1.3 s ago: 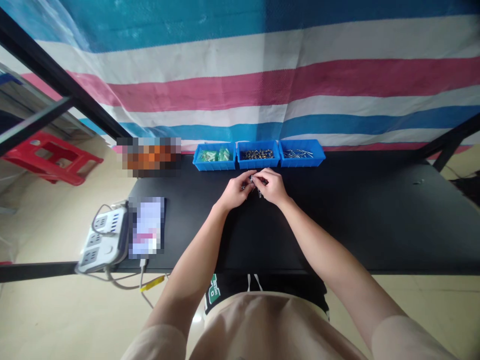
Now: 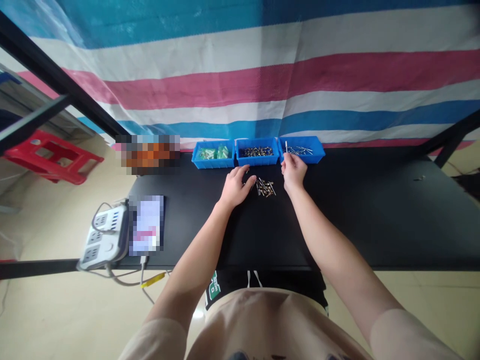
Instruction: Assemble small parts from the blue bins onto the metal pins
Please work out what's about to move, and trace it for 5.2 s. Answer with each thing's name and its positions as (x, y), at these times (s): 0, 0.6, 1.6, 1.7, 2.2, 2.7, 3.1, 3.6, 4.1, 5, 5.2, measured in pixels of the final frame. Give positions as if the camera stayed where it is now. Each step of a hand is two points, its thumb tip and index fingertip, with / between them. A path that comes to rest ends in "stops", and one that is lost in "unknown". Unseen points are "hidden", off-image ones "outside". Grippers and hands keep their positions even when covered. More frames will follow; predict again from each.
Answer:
silver metal pin: hidden hidden hidden hidden hidden (252, 180) (253, 179) (253, 176) (253, 173) (251, 171) (266, 157)
left hand: (254, 177)/(250, 167) (254, 182)/(252, 171) (251, 183)/(254, 182) (251, 183)/(254, 182) (251, 183)/(250, 182) (250, 182)/(248, 185) (249, 180)/(249, 182) (251, 182)/(249, 183) (254, 179)/(256, 174) (246, 170)/(245, 171) (247, 170)/(245, 169)
right hand: (287, 149)/(284, 157) (263, 168)/(263, 161) (255, 177)/(256, 180) (255, 177)/(255, 180) (256, 178)/(254, 180) (256, 180)/(255, 181) (258, 174)/(260, 177) (262, 165)/(264, 167) (253, 173)/(258, 168) (255, 173)/(257, 177) (267, 160)/(268, 165)

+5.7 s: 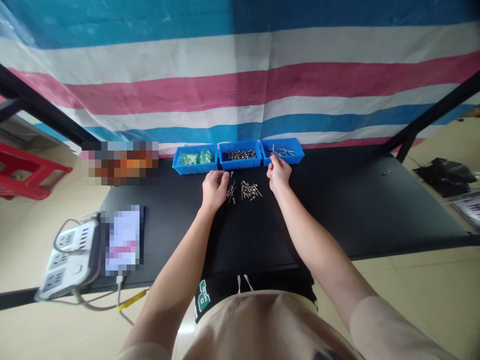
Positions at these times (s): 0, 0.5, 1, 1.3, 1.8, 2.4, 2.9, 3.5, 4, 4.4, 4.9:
pile of metal pins with small fittings: (250, 190) (250, 190) (244, 191) (240, 191) (234, 192) (233, 191) hidden hidden (241, 189) stops
left hand: (227, 173)/(228, 176) (230, 177)/(228, 175) (233, 183)/(232, 179) (229, 183)/(233, 180) (219, 181)/(225, 174) (226, 182)/(230, 176) (235, 181)/(236, 176) (231, 180)/(238, 180) (237, 184)/(239, 182) (233, 182)/(235, 177) (231, 176)/(230, 171)
right hand: (271, 151)/(270, 158) (264, 156)/(262, 154) (233, 184)/(234, 174) (229, 192)/(229, 177) (228, 203)/(229, 174) (228, 197)/(227, 181) (229, 196)/(229, 188) (232, 188)/(232, 189) (241, 173)/(238, 177) (239, 172)/(237, 176) (233, 182)/(229, 177)

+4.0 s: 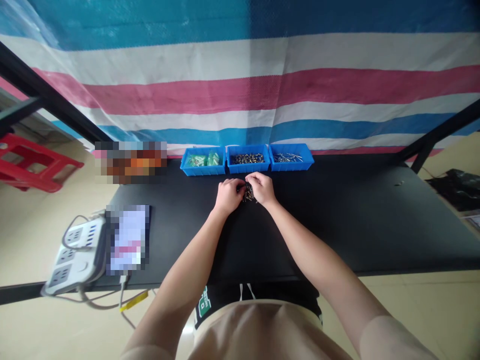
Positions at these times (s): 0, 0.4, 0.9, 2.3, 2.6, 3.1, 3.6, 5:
left hand: (243, 188)/(245, 185) (239, 185)/(242, 180) (238, 180)/(238, 175) (227, 179)/(229, 176) (227, 179)/(229, 176) (229, 179)/(231, 177) (233, 181)/(234, 177) (234, 188)/(243, 185)
right hand: (248, 177)/(245, 180) (247, 175)/(245, 180) (240, 186)/(236, 180) (246, 150)/(244, 153) (241, 154)/(240, 155) (234, 155)/(233, 158) (249, 171)/(244, 168) (247, 188)/(245, 184)

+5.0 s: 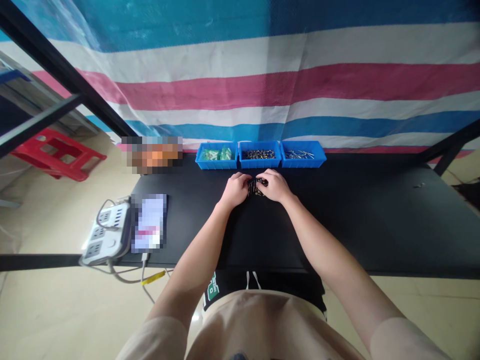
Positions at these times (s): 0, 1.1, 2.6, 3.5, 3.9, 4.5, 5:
silver metal pin: hidden (253, 181) (282, 152) hidden hidden hidden hidden
right hand: (257, 183)/(255, 178) (257, 181)/(254, 178) (282, 156)/(279, 160) (269, 167)/(273, 153) (254, 181)/(251, 175) (254, 180)/(250, 180) (253, 180)/(251, 181)

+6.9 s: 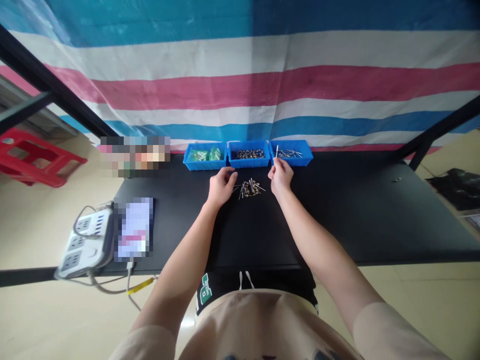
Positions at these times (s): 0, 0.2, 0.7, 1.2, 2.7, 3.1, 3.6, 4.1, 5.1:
silver metal pin: hidden hidden hidden hidden hidden hidden (243, 179) (284, 148) hidden
left hand: (236, 174)/(235, 171) (236, 175)/(236, 172) (234, 178)/(234, 174) (238, 184)/(239, 183) (242, 185)/(239, 187) (242, 181)/(241, 183) (242, 179)/(241, 181) (238, 175)/(235, 171) (243, 186)/(239, 179)
right hand: (274, 154)/(274, 159) (278, 153)/(278, 155) (268, 160)/(274, 150) (251, 174)/(247, 172) (245, 182)/(244, 182) (245, 182)/(242, 181) (244, 182)/(242, 184) (285, 152)/(284, 156) (249, 174)/(247, 170)

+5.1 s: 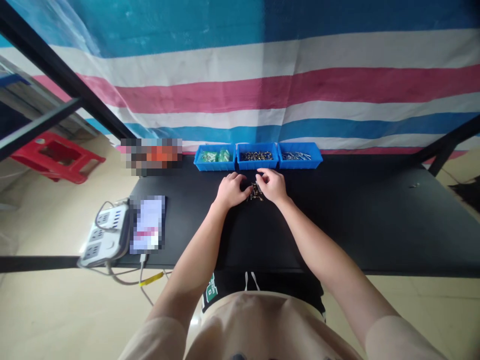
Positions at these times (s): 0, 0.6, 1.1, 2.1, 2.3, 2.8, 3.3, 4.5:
silver metal pin: hidden hidden hidden (249, 179) (248, 179) (249, 179) (248, 181) (273, 157)
left hand: (250, 187)/(247, 180) (245, 189)/(248, 186) (246, 187)/(245, 188) (247, 181)/(249, 179) (246, 181)/(248, 175) (244, 180)/(248, 175) (243, 173)/(246, 176) (235, 185)/(239, 180)
right hand: (257, 175)/(255, 171) (248, 185)/(247, 179) (248, 187)/(247, 184) (252, 180)/(248, 183) (253, 179)/(248, 182) (254, 179)/(249, 181) (253, 183)/(251, 188) (272, 161)/(269, 165)

